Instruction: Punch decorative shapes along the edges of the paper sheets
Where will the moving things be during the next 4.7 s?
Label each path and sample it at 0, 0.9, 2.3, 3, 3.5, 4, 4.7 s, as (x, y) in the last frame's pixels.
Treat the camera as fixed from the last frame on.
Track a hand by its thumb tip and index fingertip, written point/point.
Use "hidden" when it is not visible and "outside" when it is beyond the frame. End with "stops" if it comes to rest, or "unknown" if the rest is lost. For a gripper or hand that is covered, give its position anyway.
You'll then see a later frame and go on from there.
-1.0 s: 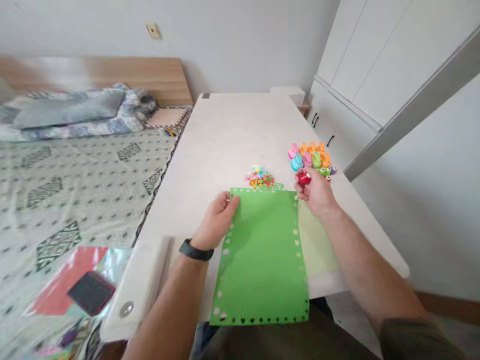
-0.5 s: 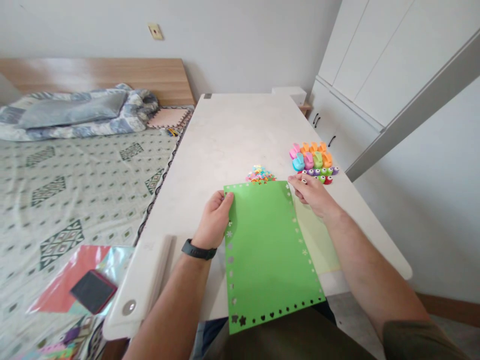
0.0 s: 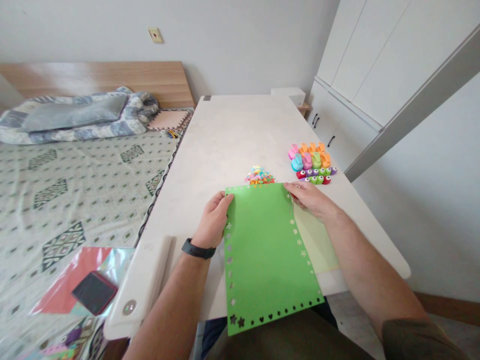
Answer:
green paper sheet with punched edges: (267, 250) (268, 258) (270, 264) (270, 267) stops
small red craft punch: (295, 195) (294, 192) (289, 184) (276, 191) (275, 198) stops
left hand: (236, 196)/(236, 200) (244, 201)/(240, 201) (246, 205)/(242, 204) (250, 206)/(246, 205) stops
right hand: (284, 184)/(285, 193) (287, 182)/(290, 192) (287, 184)/(288, 177) (274, 198)/(270, 187) (274, 205)/(267, 193) (273, 206)/(267, 194) (272, 207)/(267, 198)

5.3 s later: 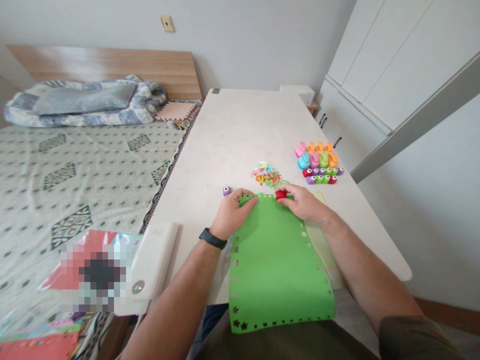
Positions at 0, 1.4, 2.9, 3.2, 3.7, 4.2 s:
left hand: (258, 198)/(255, 198) (257, 198)/(254, 198) (284, 209)/(275, 196) (284, 209)/(276, 196) (276, 207)/(274, 188) (271, 198)/(272, 193)

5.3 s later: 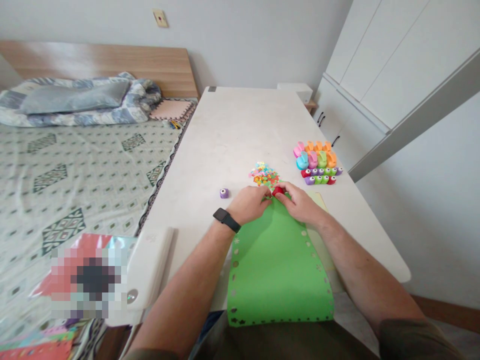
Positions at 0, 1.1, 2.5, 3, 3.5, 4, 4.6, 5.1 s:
small red craft punch: (279, 191) (282, 186) (284, 187) (285, 185) (289, 180) (292, 181) (313, 169) (356, 169)
left hand: (271, 200)/(269, 198) (272, 200)/(270, 198) (272, 190)/(269, 196) (265, 183)/(269, 182) (266, 196)/(263, 197) (264, 203)/(263, 195) (256, 201)/(256, 202) (256, 201)/(256, 202)
right hand: (277, 195)/(274, 189) (283, 186)/(280, 183) (282, 186)/(279, 183) (282, 186)/(280, 182) (289, 181)/(286, 177) (297, 177)/(286, 176) (319, 166)/(311, 162) (350, 169)/(356, 162)

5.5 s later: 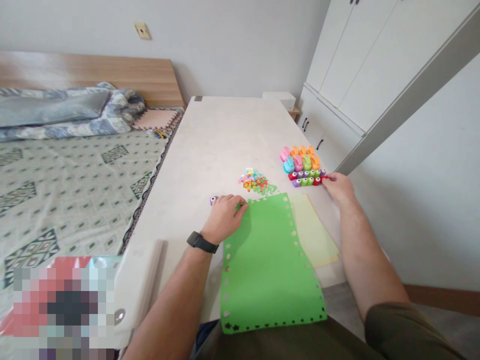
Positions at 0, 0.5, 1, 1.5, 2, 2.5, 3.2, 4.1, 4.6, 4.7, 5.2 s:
small purple craft punch: (213, 201) (213, 201) (213, 201) (214, 195) (271, 187) (273, 194) (272, 198) (270, 201) stops
right hand: (323, 180)/(325, 177) (336, 169)/(337, 166) (236, 196)/(234, 188) (214, 197)/(211, 196) (270, 192)/(271, 183) (273, 202)/(268, 190) (273, 206)/(266, 193) (271, 208)/(265, 199) stops

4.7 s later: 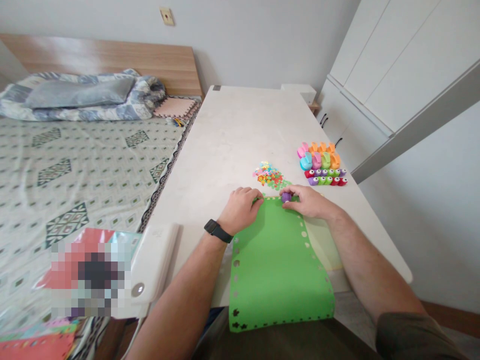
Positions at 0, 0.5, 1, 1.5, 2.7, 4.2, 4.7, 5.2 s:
small purple craft punch: (287, 197) (286, 198) (287, 197) (287, 198) (289, 182) stops
left hand: (262, 201)/(263, 202) (262, 201)/(262, 201) (270, 203)/(264, 193) (273, 202)/(272, 198) (265, 203)/(267, 203) (264, 203)/(265, 204) stops
right hand: (284, 206)/(280, 195) (282, 205)/(280, 198) (282, 204)/(280, 197) (281, 205)/(279, 197) (293, 176)/(286, 182) (294, 177)/(287, 178) stops

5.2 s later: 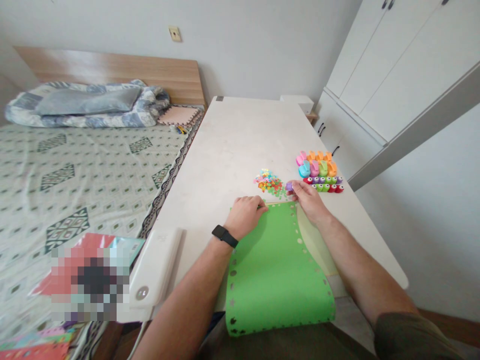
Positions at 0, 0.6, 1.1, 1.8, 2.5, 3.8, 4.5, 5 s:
small purple craft punch: (289, 186) (290, 186) (289, 187) (287, 187) (287, 186) (299, 190) (300, 190) (305, 186)
right hand: (294, 184)/(288, 185) (294, 184)/(288, 185) (294, 184)/(288, 186) (291, 184)/(286, 184) (290, 184)/(286, 183) (292, 194)/(294, 189) (293, 193)/(293, 191) (296, 188)/(297, 185)

